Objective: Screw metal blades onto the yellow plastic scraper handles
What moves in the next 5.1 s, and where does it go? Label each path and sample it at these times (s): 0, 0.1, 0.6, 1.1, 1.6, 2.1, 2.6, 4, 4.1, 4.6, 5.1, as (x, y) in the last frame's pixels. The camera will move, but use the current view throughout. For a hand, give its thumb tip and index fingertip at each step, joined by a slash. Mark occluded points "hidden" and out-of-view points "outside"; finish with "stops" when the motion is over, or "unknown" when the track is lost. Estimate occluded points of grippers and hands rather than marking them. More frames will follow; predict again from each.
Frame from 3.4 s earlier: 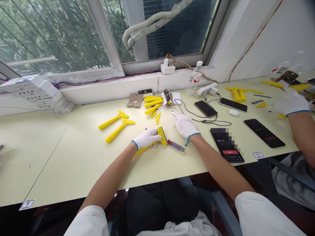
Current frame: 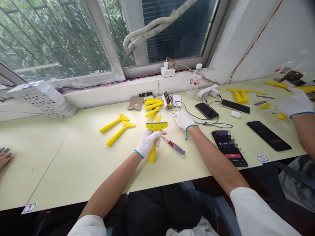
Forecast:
yellow plastic scraper with metal blade: (155, 136) (153, 135) (153, 132) (155, 133) (155, 131) (141, 132) (146, 135) (146, 136) stops
screwdriver with red and purple handle: (172, 144) (172, 144) (172, 144) (172, 144) (172, 144) (170, 138) (183, 114) (180, 115) (180, 116) (180, 115) (177, 119)
left hand: (161, 133)/(161, 138) (160, 131)/(159, 137) (159, 131)/(157, 141) (159, 132)/(161, 125) (160, 132)/(161, 132) (146, 124)/(143, 125) (151, 128)/(152, 129) (153, 130)/(155, 132) stops
right hand: (172, 116)/(175, 118) (174, 115)/(174, 116) (162, 128)/(163, 129) (163, 128)/(164, 129) (160, 127)/(167, 124) (178, 142)/(181, 142) (190, 109)/(191, 108) (188, 112)/(194, 108) (187, 112)/(193, 108) (187, 112)/(193, 108) (184, 119)/(187, 113)

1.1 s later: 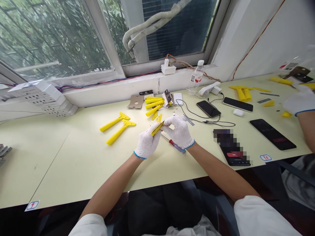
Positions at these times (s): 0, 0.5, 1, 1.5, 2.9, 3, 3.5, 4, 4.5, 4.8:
yellow plastic scraper with metal blade: (156, 132) (155, 129) (141, 131) (146, 133) stops
screwdriver with red and purple handle: (173, 143) (173, 143) (171, 136) (184, 112) (181, 113) (180, 114) (181, 113) (177, 118) stops
left hand: (159, 131)/(161, 123) (160, 130)/(162, 131) (146, 123)/(143, 123) (152, 126)/(152, 128) (153, 128)/(155, 130) stops
right hand: (163, 126)/(165, 127) (160, 125)/(168, 123) (179, 141)/(182, 141) (191, 107)/(192, 106) (189, 109)/(195, 106) (188, 110)/(194, 106) (188, 110)/(194, 105) (184, 117)/(188, 111) (188, 119)/(188, 110) (188, 118)/(188, 117)

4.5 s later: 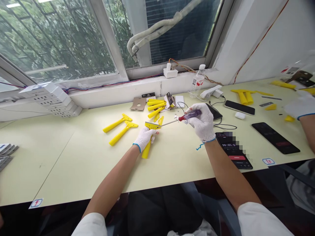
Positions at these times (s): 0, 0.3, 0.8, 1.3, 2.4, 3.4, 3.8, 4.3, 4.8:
right hand: (190, 121)/(190, 112) (190, 120)/(190, 119) (190, 118)/(190, 114) (185, 115)/(186, 109) (188, 118)/(188, 112) (184, 114)/(188, 112) (187, 117)/(189, 111) stops

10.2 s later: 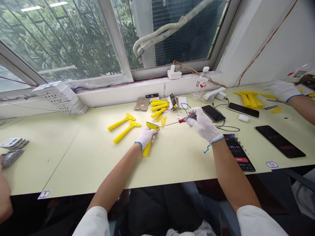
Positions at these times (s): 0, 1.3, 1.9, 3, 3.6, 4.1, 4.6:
yellow plastic scraper with metal blade: (150, 135) (150, 135) (151, 135) (151, 133) (155, 133) (159, 134) (160, 134)
screwdriver with red and purple handle: (181, 121) (181, 122) (181, 120) (180, 145) stops
left hand: (159, 130)/(158, 132) (159, 128)/(158, 126) (157, 132)/(156, 134) (158, 129)/(156, 128) (159, 129)/(160, 124) (162, 136)/(165, 130) (163, 138)/(165, 132)
right hand: (185, 117)/(186, 114) (187, 120)/(187, 117) (187, 121)/(188, 116) (172, 139)/(171, 138) (174, 121)/(176, 117) (168, 127)/(170, 122) (167, 133)/(169, 129)

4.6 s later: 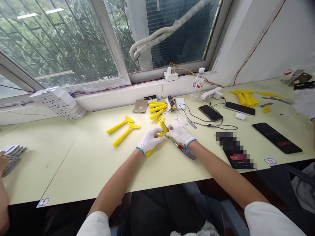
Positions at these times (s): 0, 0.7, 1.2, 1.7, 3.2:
left hand: (162, 139)/(164, 133) (158, 137)/(165, 132) (161, 131)/(159, 121) (162, 131)/(160, 123) (164, 135)/(164, 127)
right hand: (167, 133)/(168, 130) (167, 128)/(169, 126) (173, 120)/(176, 115) (170, 116)/(173, 112) (163, 127)/(164, 123)

